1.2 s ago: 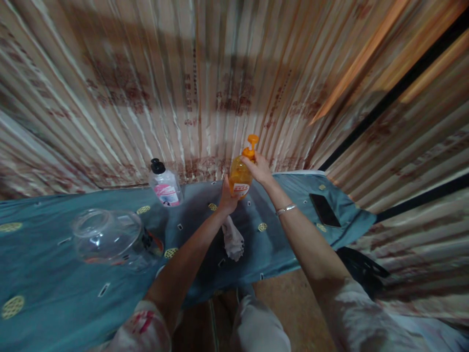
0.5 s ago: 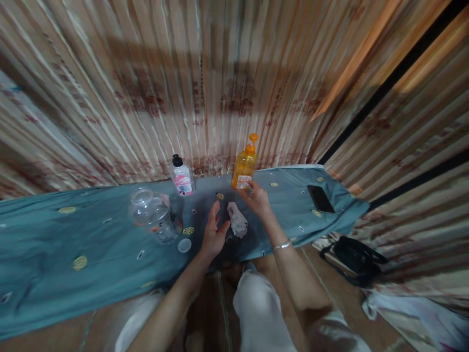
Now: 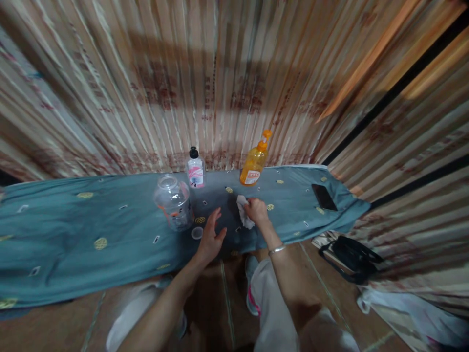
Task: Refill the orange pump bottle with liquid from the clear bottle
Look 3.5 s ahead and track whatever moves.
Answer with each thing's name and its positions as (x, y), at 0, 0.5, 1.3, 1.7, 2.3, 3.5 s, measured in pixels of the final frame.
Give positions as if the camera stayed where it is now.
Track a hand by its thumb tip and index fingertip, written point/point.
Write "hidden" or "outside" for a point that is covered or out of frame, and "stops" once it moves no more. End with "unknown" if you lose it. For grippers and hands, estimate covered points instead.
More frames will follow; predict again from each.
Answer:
white wipe: (245, 212) (235, 217) (236, 218) (239, 215) (237, 218) (236, 218)
left hand: (224, 229)/(220, 211) (228, 221)/(225, 214) (222, 226)/(218, 211) (231, 243)/(238, 227) (229, 245)/(237, 226) (223, 234)/(228, 222)
right hand: (246, 206)/(244, 207) (236, 204)/(238, 211) (219, 182)/(219, 175) (242, 201)/(236, 201) (238, 207)/(232, 205) (206, 184)/(211, 170)

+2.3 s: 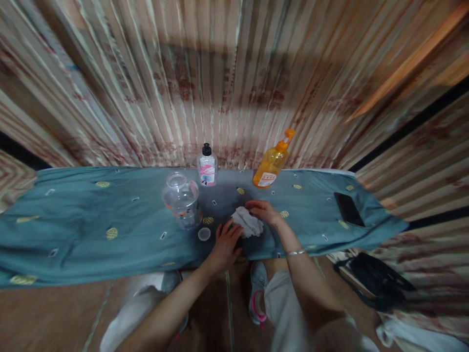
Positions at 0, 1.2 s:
left hand: (236, 249)/(246, 230) (231, 237)/(237, 225)
right hand: (249, 210)/(243, 206) (218, 183)/(224, 168)

